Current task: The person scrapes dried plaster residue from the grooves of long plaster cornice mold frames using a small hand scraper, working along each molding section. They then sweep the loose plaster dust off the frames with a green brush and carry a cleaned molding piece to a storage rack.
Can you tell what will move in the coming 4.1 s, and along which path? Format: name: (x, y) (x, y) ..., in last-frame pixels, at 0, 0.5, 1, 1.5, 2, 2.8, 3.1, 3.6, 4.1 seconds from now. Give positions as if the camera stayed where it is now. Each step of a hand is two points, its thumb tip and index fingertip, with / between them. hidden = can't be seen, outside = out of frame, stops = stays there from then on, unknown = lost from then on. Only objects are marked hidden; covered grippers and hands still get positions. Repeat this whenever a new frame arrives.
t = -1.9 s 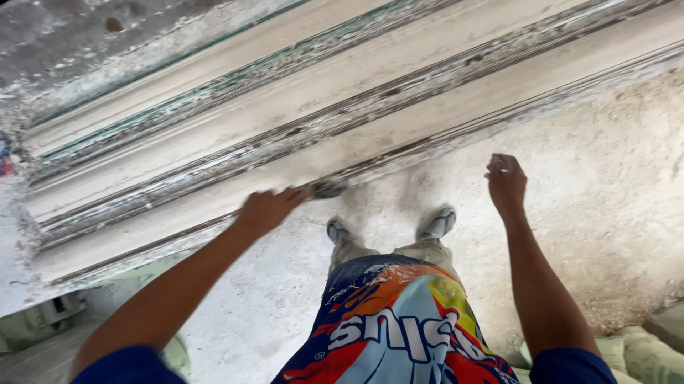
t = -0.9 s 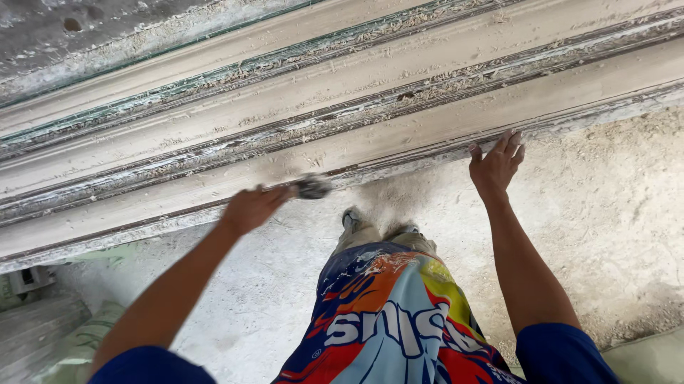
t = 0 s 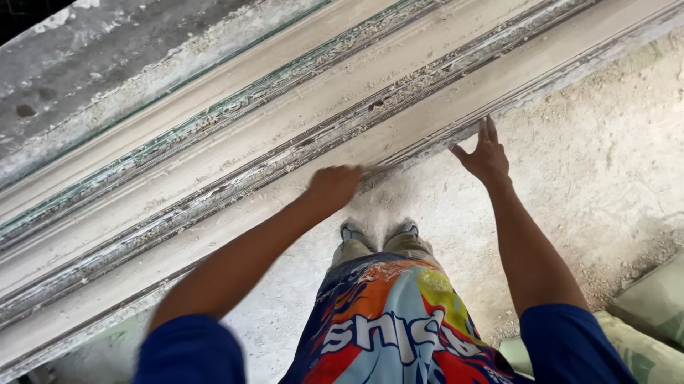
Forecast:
small hand scraper with purple handle: (366, 174) (448, 140) (276, 228) (511, 101) (288, 218) (321, 206) (426, 150) (421, 159) (429, 148)
left hand: (356, 182)/(355, 176) (431, 150)/(430, 151) (241, 249)/(263, 228) (497, 108)/(492, 113) (260, 238)/(284, 210) (290, 226)/(313, 203) (394, 173)/(410, 150) (414, 178)/(418, 170) (400, 168)/(415, 147)
right hand: (449, 147)/(485, 116) (448, 150)/(487, 117) (443, 153)/(484, 124) (498, 134)/(515, 112) (508, 103)/(540, 75) (550, 131)/(565, 111) (534, 117)/(543, 97) (539, 133)/(542, 119) (550, 139)/(551, 128)

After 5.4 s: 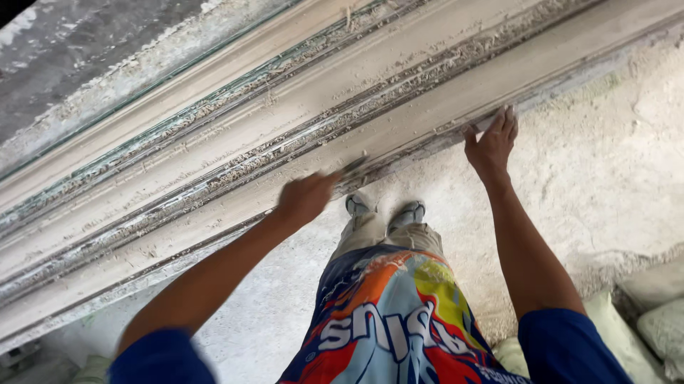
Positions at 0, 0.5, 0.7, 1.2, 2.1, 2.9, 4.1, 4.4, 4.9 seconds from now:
small hand scraper with purple handle: (346, 169) (304, 193) (408, 146) (342, 172) (431, 127) (426, 132) (526, 103) (429, 147) (658, 36)
left hand: (327, 188)/(340, 173) (286, 209)/(298, 195) (391, 153)/(394, 148) (326, 185)/(335, 171) (406, 146)/(414, 133) (401, 143)/(415, 133) (496, 115)/(512, 100) (387, 165)/(413, 148) (637, 40)/(637, 37)
right hand: (463, 126)/(506, 102) (466, 129)/(508, 106) (468, 128)/(509, 104) (483, 123)/(505, 105) (528, 101)/(566, 75) (558, 98)/(568, 77) (566, 107)/(575, 82) (567, 127)/(569, 117) (643, 56)/(618, 55)

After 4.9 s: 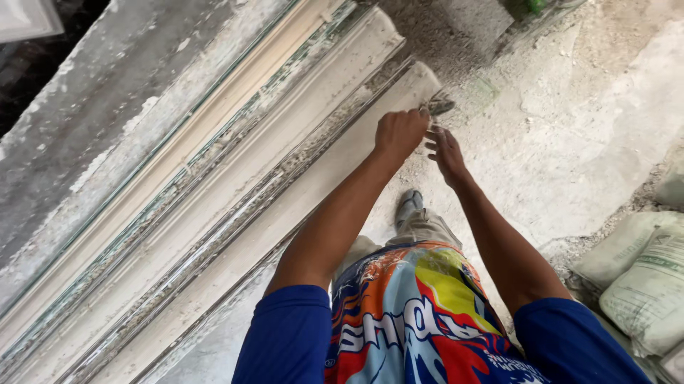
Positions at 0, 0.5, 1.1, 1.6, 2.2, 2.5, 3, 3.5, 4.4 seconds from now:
small hand scraper with purple handle: (432, 110) (315, 197) (342, 176) (400, 120) (369, 165) (444, 100) (441, 133) (269, 304) outside
left hand: (418, 116)/(419, 113) (307, 210)/(311, 190) (323, 195)/(332, 179) (393, 132)/(394, 127) (343, 195)/(356, 170) (420, 133)/(427, 107) (425, 171)/(424, 137) (293, 308)/(286, 302) outside
right hand: (435, 121)/(427, 117) (424, 106)/(419, 107) (422, 110)/(418, 118) (423, 112)/(416, 118) (444, 127)/(436, 123) (453, 108)/(430, 117) (430, 169)/(432, 175) (340, 248)/(339, 244) outside

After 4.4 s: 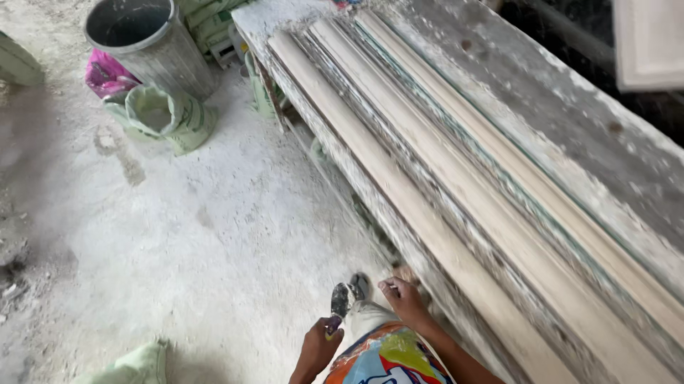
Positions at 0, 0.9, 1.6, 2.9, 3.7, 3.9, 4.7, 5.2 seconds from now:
small hand scraper with purple handle: (337, 310) (333, 32) (329, 6) stops
green hand brush: hidden outside outside (372, 41) (414, 77) (413, 49) (419, 71) (355, 18)
left hand: (341, 329)/(333, 321) (334, 48)/(327, 43) outside (368, 26)/(365, 37) (418, 56)/(420, 60) (399, 37)/(409, 22) (420, 54)/(417, 36) (368, 25)/(367, 15)
right hand: (379, 286)/(379, 284) (407, 108)/(408, 114) outside (430, 147)/(440, 142) (420, 152)/(437, 146) (441, 167)/(459, 156) (447, 162)/(458, 151) (447, 148)/(453, 131)

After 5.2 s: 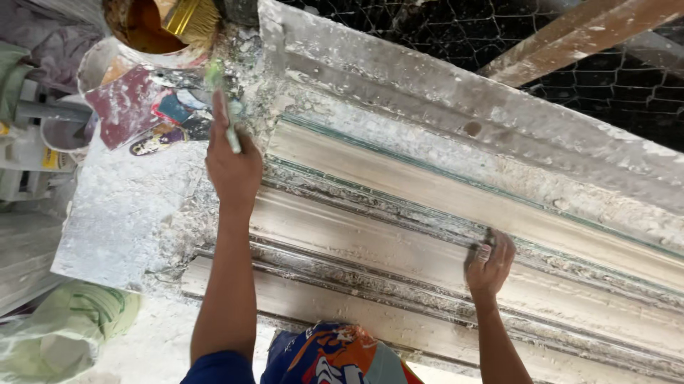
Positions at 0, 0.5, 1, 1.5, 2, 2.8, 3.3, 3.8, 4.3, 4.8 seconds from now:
green hand brush: (224, 107) (272, 86) (234, 121) (304, 168) (266, 162) (528, 208) (385, 142) (464, 157) (518, 239) (473, 261)
left hand: (277, 140)/(253, 111) (281, 120)/(281, 112) (252, 144)/(246, 137) (330, 185)/(318, 158) (322, 176)/(299, 152) (522, 209)/(509, 184) (405, 147)/(379, 129) (452, 167)/(432, 148) (499, 236)/(492, 200) (451, 267)/(444, 234)
right hand: (481, 239)/(490, 232) (489, 238)/(493, 227) (491, 239)/(492, 227) (484, 235)/(491, 225) (544, 257)/(556, 242) (562, 267)/(581, 252) (561, 270)/(583, 255) (570, 267)/(590, 254) (568, 265)/(577, 252) (510, 264)/(502, 257)

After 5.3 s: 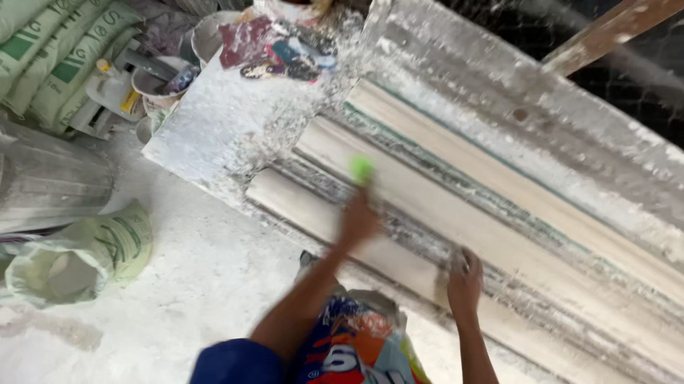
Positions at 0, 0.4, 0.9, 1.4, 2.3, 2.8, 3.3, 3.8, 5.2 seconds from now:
green hand brush: (363, 177) (262, 79) (265, 160) (227, 204) (347, 226) (378, 230) (350, 216) (490, 338) (542, 299)
left hand: (373, 192)/(373, 167) (272, 117)/(267, 100) (237, 160)/(250, 144) (204, 207)/(217, 190) (342, 217)/(335, 193) (387, 232)/(376, 209) (360, 227)/(344, 205) (483, 345)/(472, 310) (533, 309)/(527, 271)
right hand: (458, 257)/(466, 247) (450, 258)/(458, 248) (406, 250)/(411, 239) (400, 262)/(404, 253) (451, 307)/(449, 306) (523, 359)/(515, 360) outside (540, 379)/(512, 360) (594, 350)/(604, 336)

